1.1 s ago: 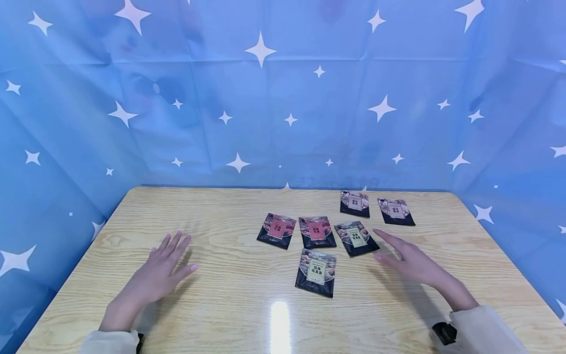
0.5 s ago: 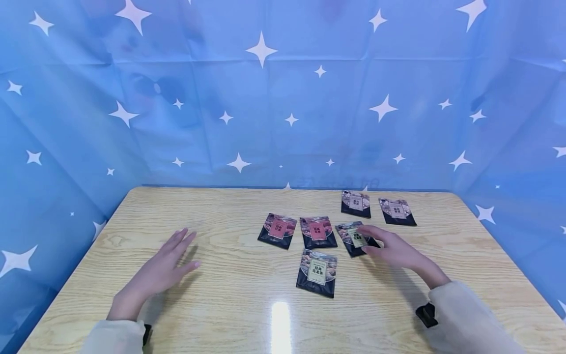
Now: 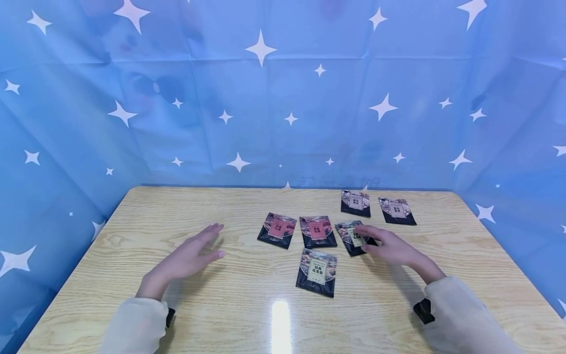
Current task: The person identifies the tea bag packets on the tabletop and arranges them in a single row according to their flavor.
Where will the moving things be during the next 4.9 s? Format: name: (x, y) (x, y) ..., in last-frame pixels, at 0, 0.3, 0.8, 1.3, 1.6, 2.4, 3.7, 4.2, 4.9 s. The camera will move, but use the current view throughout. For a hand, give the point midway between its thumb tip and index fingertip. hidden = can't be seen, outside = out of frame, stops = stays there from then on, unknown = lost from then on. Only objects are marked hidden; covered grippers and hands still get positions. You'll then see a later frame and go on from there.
red and black tea packet: (277, 230) (277, 230) (277, 230) (278, 231) (277, 230) (258, 234) (191, 241) (185, 242) (186, 242)
left hand: (230, 238) (251, 233) (278, 229) (292, 230) (291, 233) (268, 237) (199, 243) (192, 240) (191, 244)

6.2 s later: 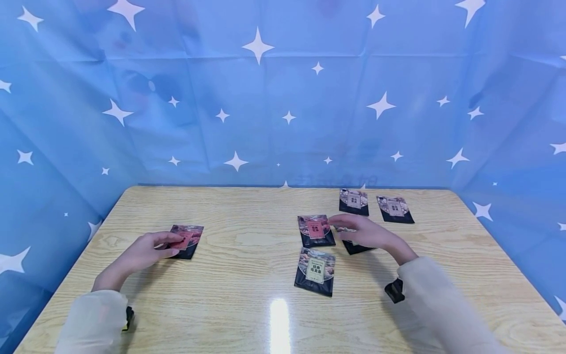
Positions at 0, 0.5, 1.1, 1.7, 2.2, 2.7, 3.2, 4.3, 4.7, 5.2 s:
red and black tea packet: (316, 230) (315, 231) (313, 228) (296, 226) (276, 231) (253, 236) (233, 240) (224, 243) stops
right hand: (340, 227) (325, 233) (321, 229) (304, 228) (283, 232) (259, 239) (238, 245) (235, 240) (260, 227) (291, 236)

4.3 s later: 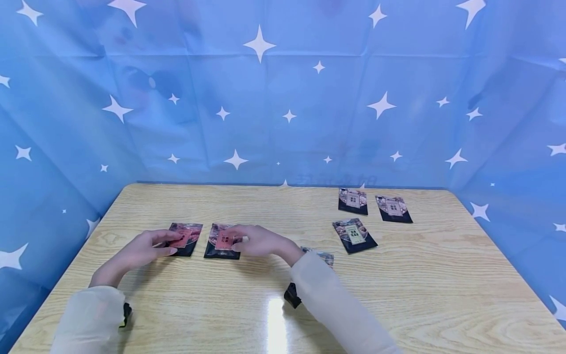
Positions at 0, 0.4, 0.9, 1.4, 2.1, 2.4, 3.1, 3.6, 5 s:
green and black tea packet: (316, 265) (316, 265) (316, 265) (316, 265) (314, 269) (312, 267) (298, 253) (281, 245) (265, 242)
right hand: (234, 239) (260, 226) (291, 235) (318, 249) (321, 273) (320, 272) (306, 258) (289, 249) (271, 246)

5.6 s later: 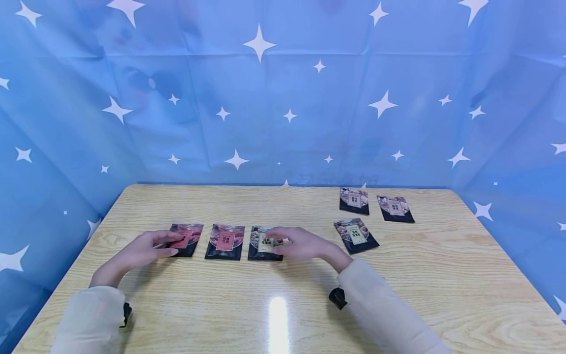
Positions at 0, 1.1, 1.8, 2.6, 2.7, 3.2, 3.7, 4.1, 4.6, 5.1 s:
green and black tea packet: (356, 235) (356, 235) (356, 235) (356, 236) (357, 236) (353, 237) (340, 240) (338, 240) (325, 243) (311, 244)
right hand: (275, 241) (325, 225) (360, 224) (367, 231) (366, 232) (362, 236) (352, 239) (345, 239) (333, 242) (318, 244)

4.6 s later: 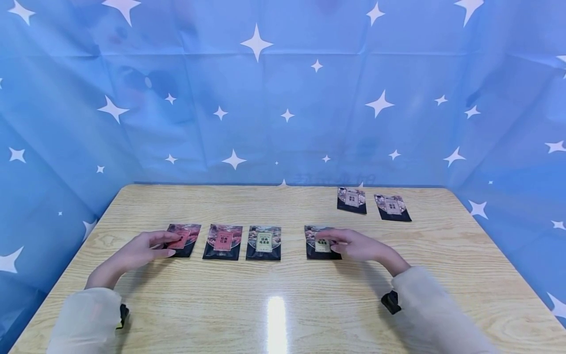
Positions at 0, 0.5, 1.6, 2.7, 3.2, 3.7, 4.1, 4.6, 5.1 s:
green and black tea packet: (323, 242) (309, 244) stops
pale pink and black tea packet: (351, 201) (351, 201) (351, 201) (351, 201) (352, 200) (352, 200) (352, 207) (352, 219) (353, 229)
right hand: (331, 241) (316, 244) (311, 243) (357, 212) (366, 211) (368, 214) (370, 221) (372, 235) (372, 242)

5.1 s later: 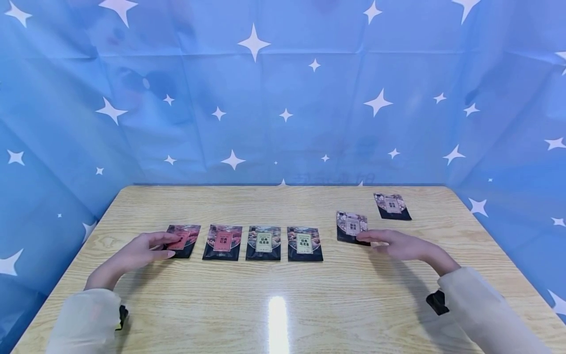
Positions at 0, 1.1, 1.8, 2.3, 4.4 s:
pale pink and black tea packet: (353, 228) (348, 236) (344, 243) stops
right hand: (371, 242) (355, 235) (352, 245) (352, 245) (406, 219)

